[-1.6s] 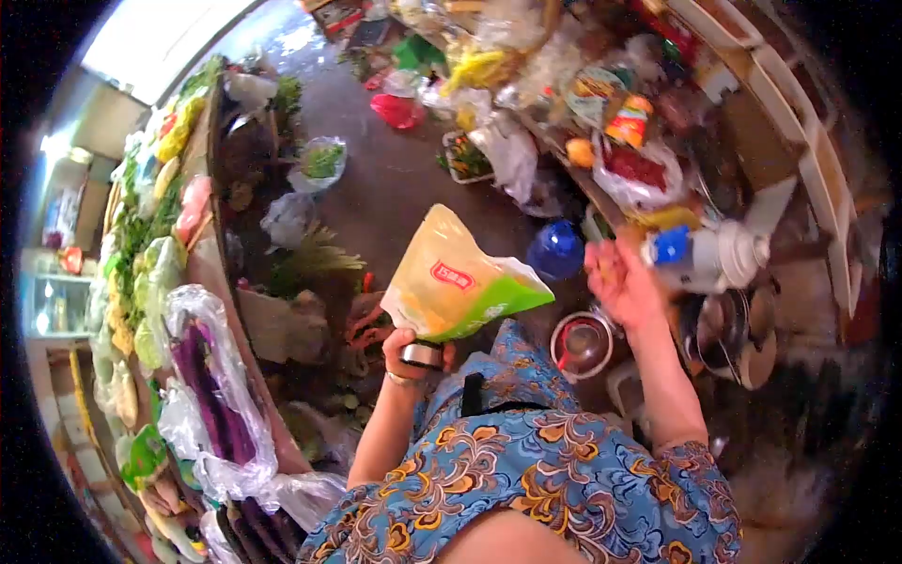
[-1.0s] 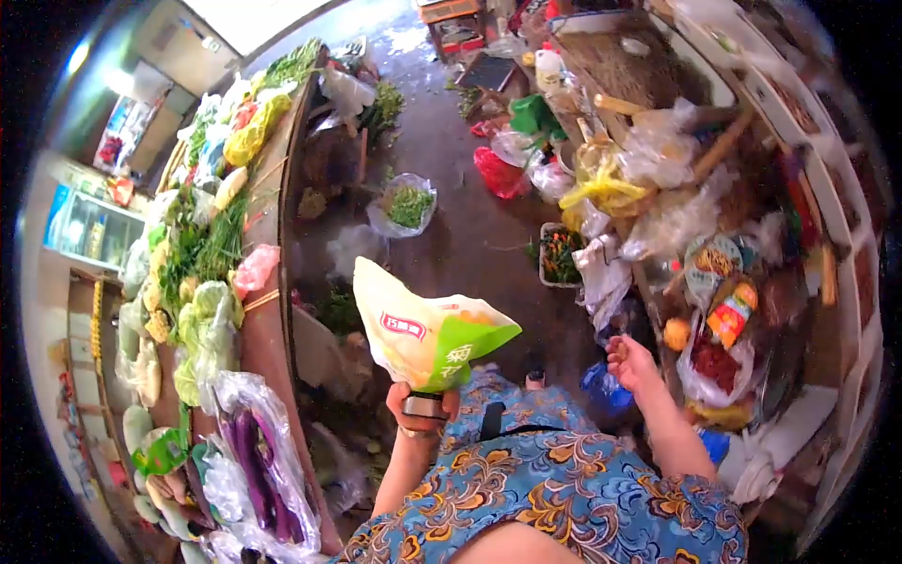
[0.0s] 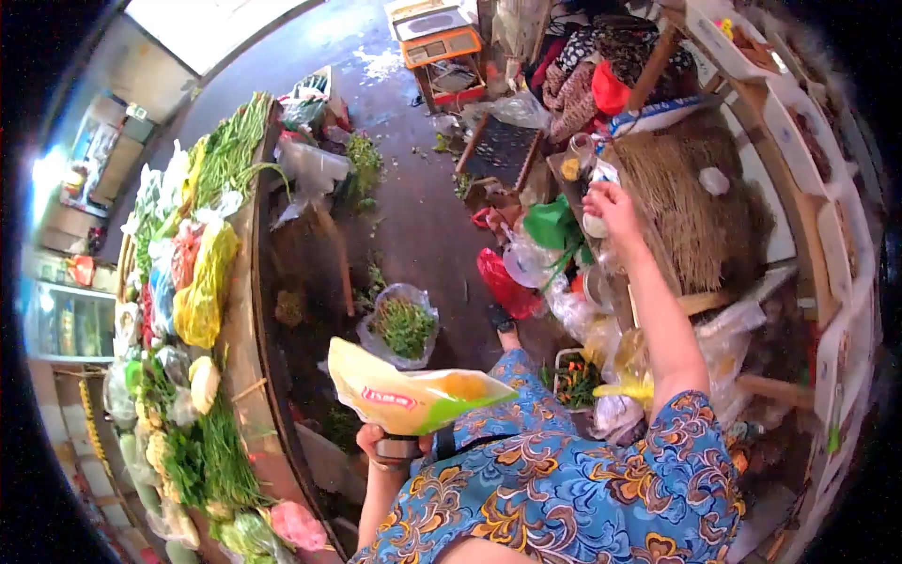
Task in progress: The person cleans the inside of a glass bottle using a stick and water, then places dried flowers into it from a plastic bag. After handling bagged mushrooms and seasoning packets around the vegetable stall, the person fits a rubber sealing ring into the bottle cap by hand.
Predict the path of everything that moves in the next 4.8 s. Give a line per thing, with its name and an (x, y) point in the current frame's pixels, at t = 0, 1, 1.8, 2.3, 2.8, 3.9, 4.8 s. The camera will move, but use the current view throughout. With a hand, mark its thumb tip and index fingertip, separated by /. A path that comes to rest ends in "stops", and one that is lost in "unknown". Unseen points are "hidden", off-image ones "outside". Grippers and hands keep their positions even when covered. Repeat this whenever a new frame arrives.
yellow and green plastic pouch: (411, 393) (436, 238) (559, 332) (672, 425) (646, 457) outside outside
black and steel bottle cap: (397, 448) (407, 300) (449, 377) (551, 416) hidden hidden hidden
left hand: (372, 428)/(394, 383) (386, 273)/(416, 256) (457, 344)/(492, 355) (571, 403)/(587, 352) (641, 454)/(638, 449) (598, 559)/(598, 553) outside
right hand: (594, 189)/(590, 184) (542, 194)/(536, 172) (614, 369)/(636, 333) (686, 442)/(689, 437) (644, 465)/(651, 461) outside outside

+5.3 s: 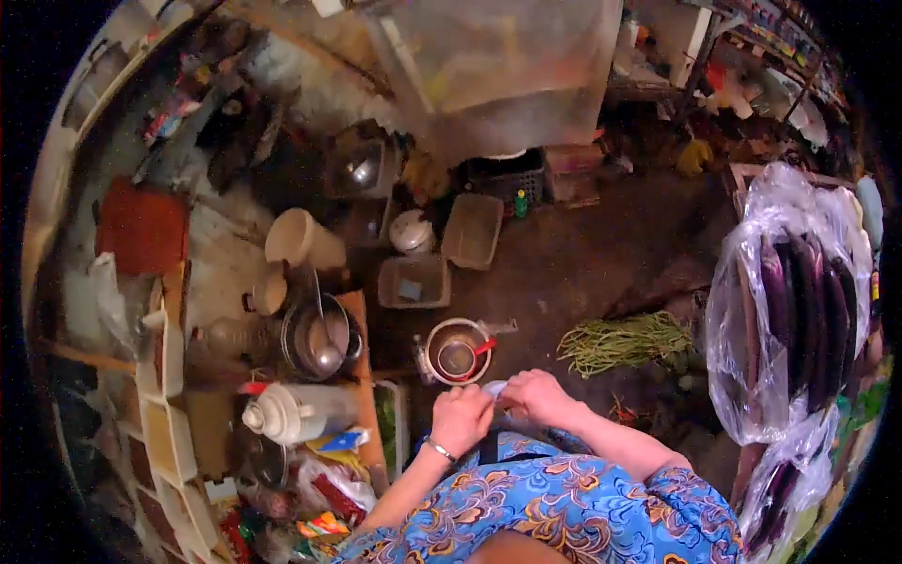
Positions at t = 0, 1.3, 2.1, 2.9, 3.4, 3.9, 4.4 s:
yellow and green plastic pouch: (498, 396) (560, 54) (667, 54) hidden hidden hidden hidden
black and steel bottle cap: hidden hidden (542, 105) (544, 69) (499, 64) (463, 113) (439, 149)
left hand: (491, 407)/(488, 403) (528, 98)/(518, 87) (546, 97)/(539, 97) (527, 55)/(534, 64) (472, 62)/(488, 54) (431, 115)/(445, 101) (409, 159)/(423, 142)
right hand: (514, 403)/(500, 397) (582, 46)/(579, 52) (672, 47)/(671, 49) (655, 85)/(652, 85) (612, 121)/(608, 123) (537, 123)/(536, 128) (441, 147)/(408, 136)

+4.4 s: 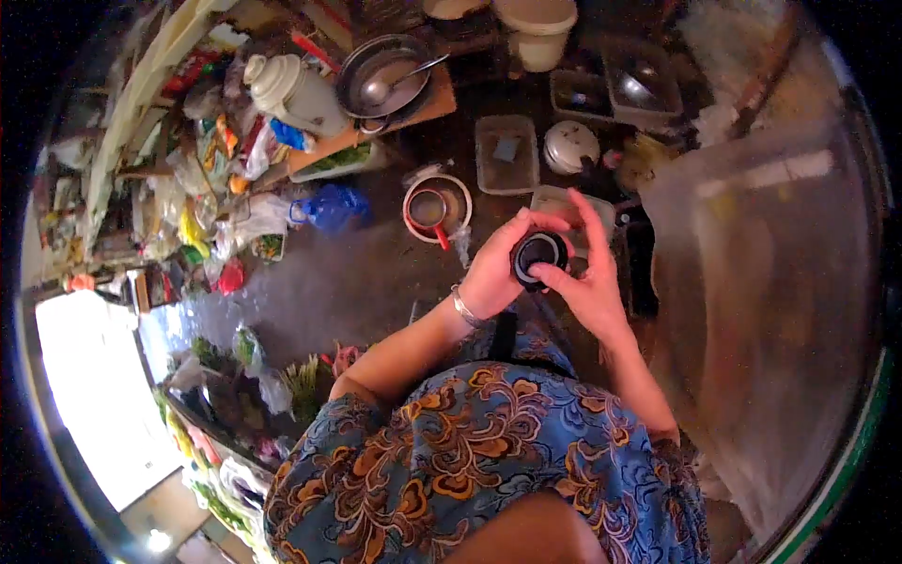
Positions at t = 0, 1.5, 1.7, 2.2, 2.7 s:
black and steel bottle cap: (540, 258) (259, 301) (226, 326) (105, 292) hidden
left hand: (519, 208)/(564, 225) (245, 292)/(258, 278) (215, 321)/(222, 308) (99, 286)/(109, 271) (70, 262)/(72, 249)
right hand: (544, 261)/(580, 197) (306, 204)/(315, 186) (288, 151)/(302, 137) (297, 94)/(312, 93) (282, 97)/(290, 97)

